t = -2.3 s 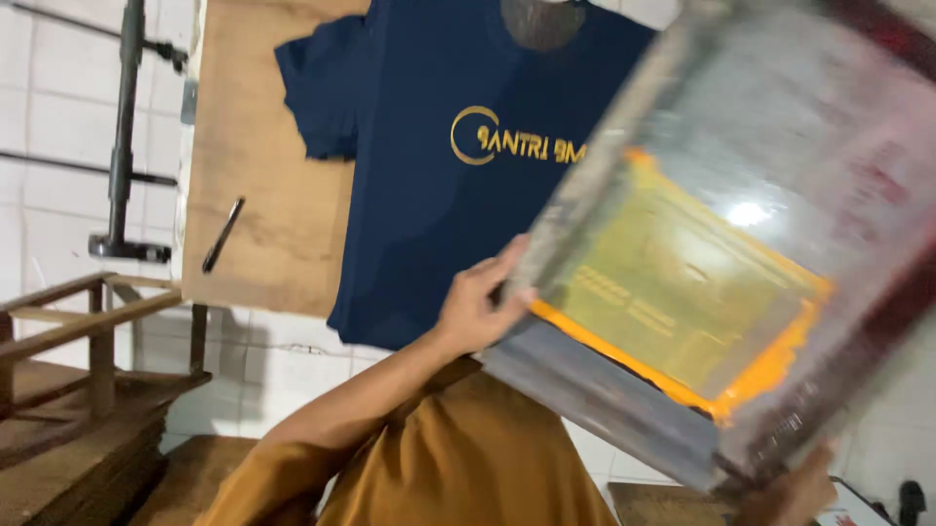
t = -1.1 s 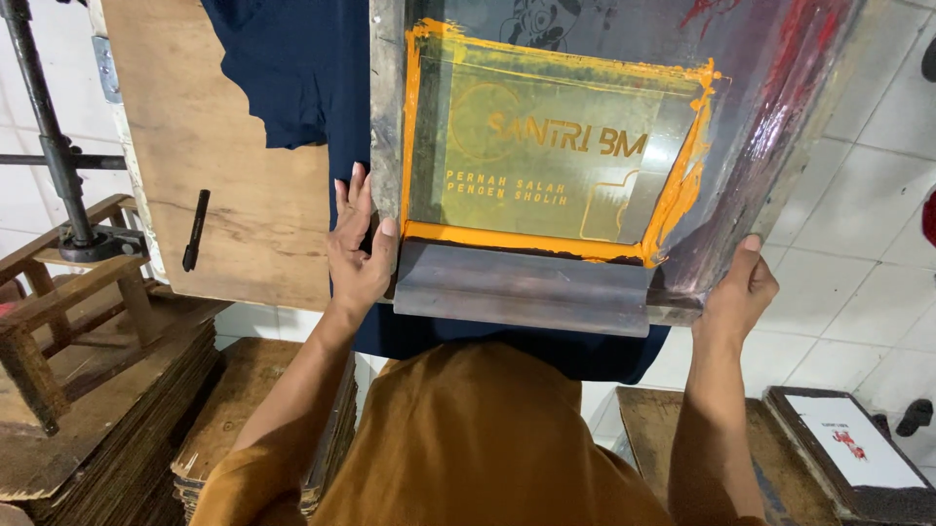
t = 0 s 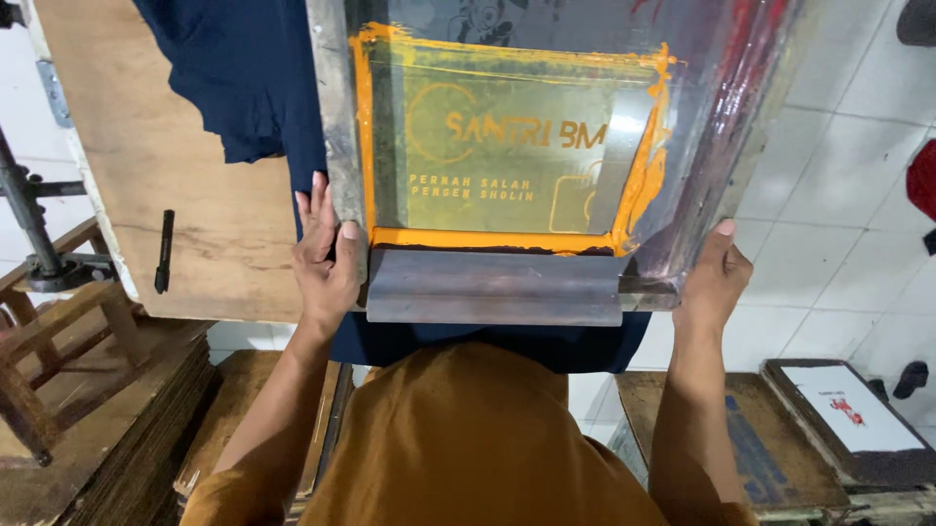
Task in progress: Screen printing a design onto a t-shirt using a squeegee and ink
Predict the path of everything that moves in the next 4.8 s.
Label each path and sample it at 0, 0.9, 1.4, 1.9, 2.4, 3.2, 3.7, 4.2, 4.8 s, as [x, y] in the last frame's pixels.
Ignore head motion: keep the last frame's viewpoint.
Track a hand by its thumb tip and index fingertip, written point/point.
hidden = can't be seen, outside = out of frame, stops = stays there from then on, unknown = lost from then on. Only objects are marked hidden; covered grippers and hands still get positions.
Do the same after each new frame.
screen printing frame: [553, 91] [558, 85] [557, 85] [545, 92] [535, 106] [527, 96] [527, 68] [525, 76] [538, 105]
gray metal squeegee: [494, 288] [494, 288] [494, 288] [494, 288] [488, 292] [526, 41] [531, 76] [529, 129] [480, 296]
left hand: [351, 222]/[331, 183] [349, 230]/[326, 188] [345, 234]/[319, 194] [352, 229]/[328, 189] [340, 238]/[313, 201] [325, 242]/[304, 198] [331, 234]/[303, 195] [329, 235]/[306, 194] [335, 236]/[313, 195]
right hand: [727, 230]/[699, 260] [729, 224]/[730, 277] [728, 225]/[727, 277] [726, 227]/[698, 270] [467, 325]/[458, 292] [500, 74]/[524, 47] [515, 109]/[493, 72] [518, 156]/[511, 137] [468, 318]/[460, 298]

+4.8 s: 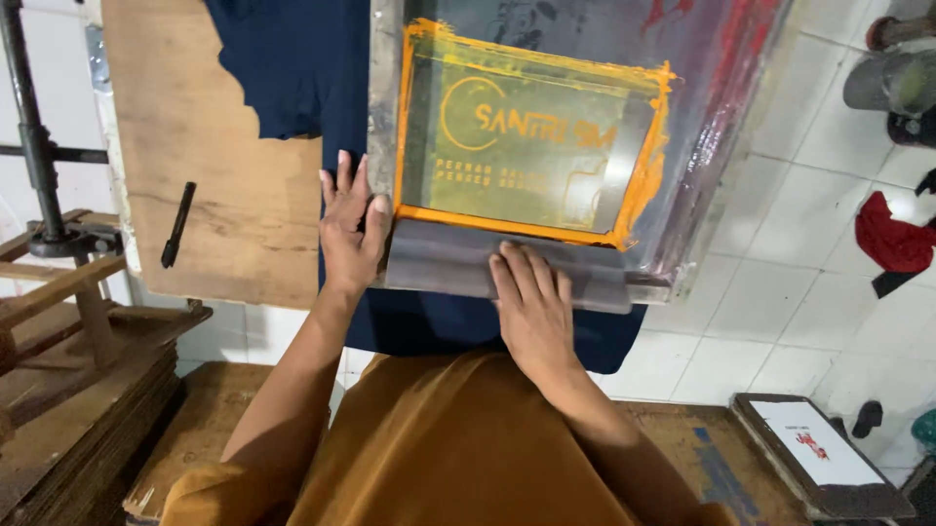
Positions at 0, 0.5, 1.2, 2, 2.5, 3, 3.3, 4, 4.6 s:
screen printing frame: [573, 95] [583, 94] [786, 370] outside outside [790, 347] [664, 159] [582, 88] [568, 88]
gray metal squeegee: [507, 266] [512, 272] [576, 475] outside outside [593, 465] [531, 336] [517, 256] [517, 256]
left hand: [380, 201]/[365, 160] [384, 202]/[366, 164] [527, 398]/[541, 359] outside outside [543, 433]/[552, 367] [418, 256]/[411, 213] [403, 191]/[382, 151] [394, 189]/[380, 153]
right hand: [497, 284]/[494, 261] [729, 210]/[702, 256] outside/[762, 509] unknown

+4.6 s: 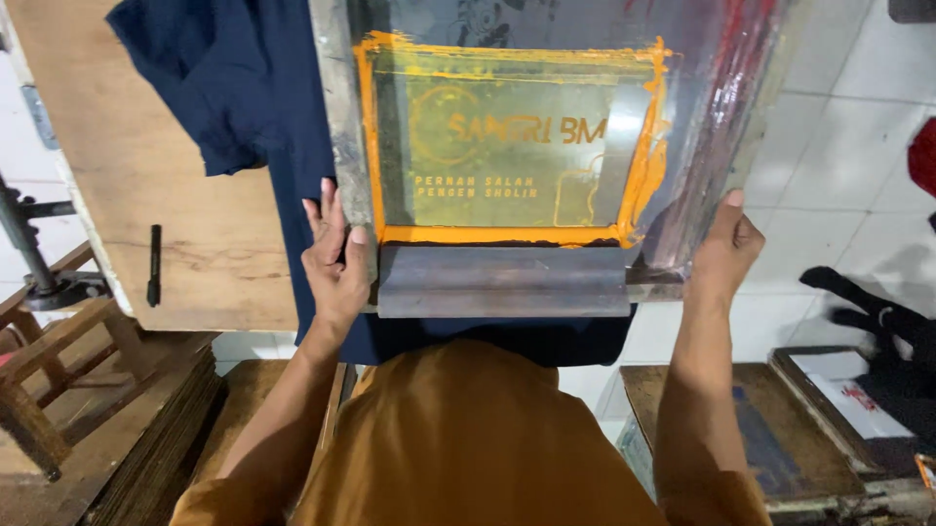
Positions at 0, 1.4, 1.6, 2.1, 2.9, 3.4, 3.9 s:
screen printing frame: [544, 88] [555, 89] [556, 97] [534, 104] [550, 72] [547, 71] [542, 90]
gray metal squeegee: [503, 282] [503, 282] [502, 286] [532, 246] [534, 163] [530, 234] [522, 201]
right hand: [739, 195]/[731, 244] [731, 198]/[725, 234] [471, 332]/[495, 272] [516, 266]/[503, 233] [523, 182]/[501, 159] [509, 258]/[492, 231] [504, 215]/[490, 196]

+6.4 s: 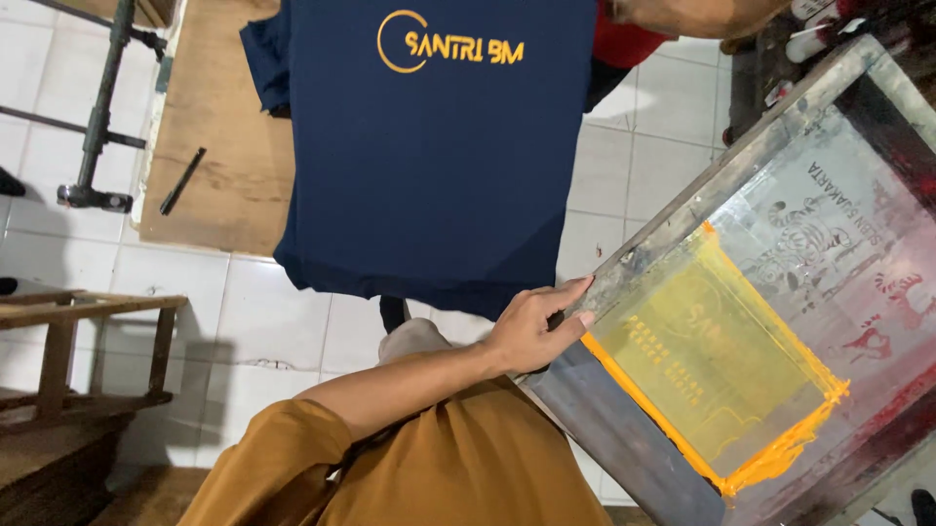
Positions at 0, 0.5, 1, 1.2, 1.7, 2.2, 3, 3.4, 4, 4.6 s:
screen printing frame: [782, 300] [845, 253] [659, 109] [581, 74] [542, 79] [534, 82] [535, 83] [527, 89] [533, 85] [536, 83]
gray metal squeegee: [614, 435] [641, 432] [563, 285] [523, 235] [506, 205] stops
left hand: [591, 319]/[593, 276] [614, 292]/[619, 237] [475, 175]/[470, 148] [429, 147]/[418, 130] [414, 131]/[399, 116] stops

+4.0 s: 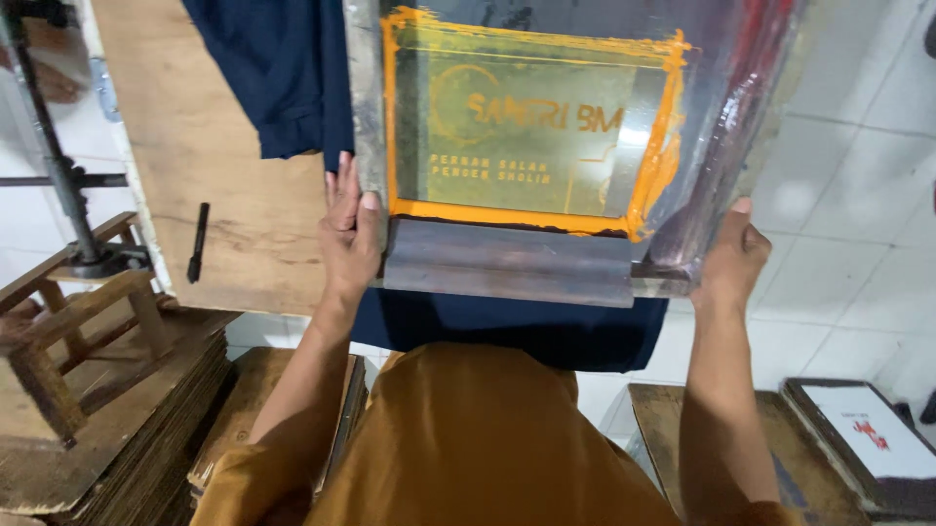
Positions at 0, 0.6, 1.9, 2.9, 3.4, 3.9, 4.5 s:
screen printing frame: [570, 76] [575, 80] [565, 78] [543, 99] [544, 86] [550, 60] [545, 71]
gray metal squeegee: [507, 263] [507, 263] [507, 263] [531, 206] [540, 96] [539, 134] [548, 123]
left hand: [369, 197]/[356, 160] [367, 199]/[351, 162] [370, 197]/[356, 161] [351, 207]/[338, 171] [346, 209]/[334, 170] [343, 206]/[331, 166] [344, 198]/[330, 160]
right hand: [740, 203]/[723, 244] [744, 204]/[727, 245] [738, 202]/[711, 233] [502, 234]/[495, 205] [507, 117]/[530, 107] [522, 157]/[492, 121] [527, 143]/[514, 116]

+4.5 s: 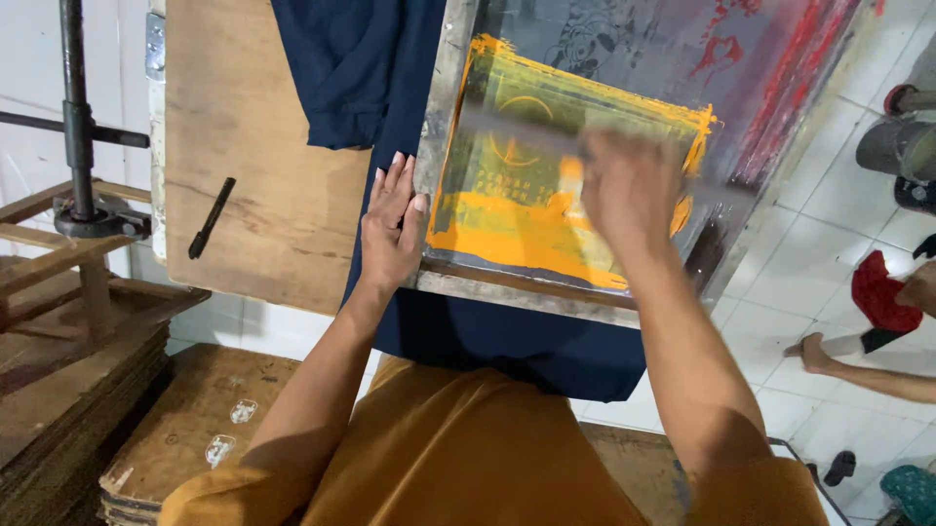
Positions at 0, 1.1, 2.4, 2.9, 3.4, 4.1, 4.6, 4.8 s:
screen printing frame: [632, 114] [621, 116] [791, 524] outside [758, 340] [572, 33] [569, 35] [564, 38]
gray metal squeegee: [607, 158] [538, 280] outside outside [542, 427] [495, 202] stops
left hand: [420, 193]/[414, 155] [421, 193]/[413, 158] [586, 428]/[616, 398] [591, 445]/[620, 406] [501, 316]/[519, 270] [374, 109]/[366, 78] stops
right hand: [591, 172]/[585, 146] [760, 250]/[710, 266] unknown

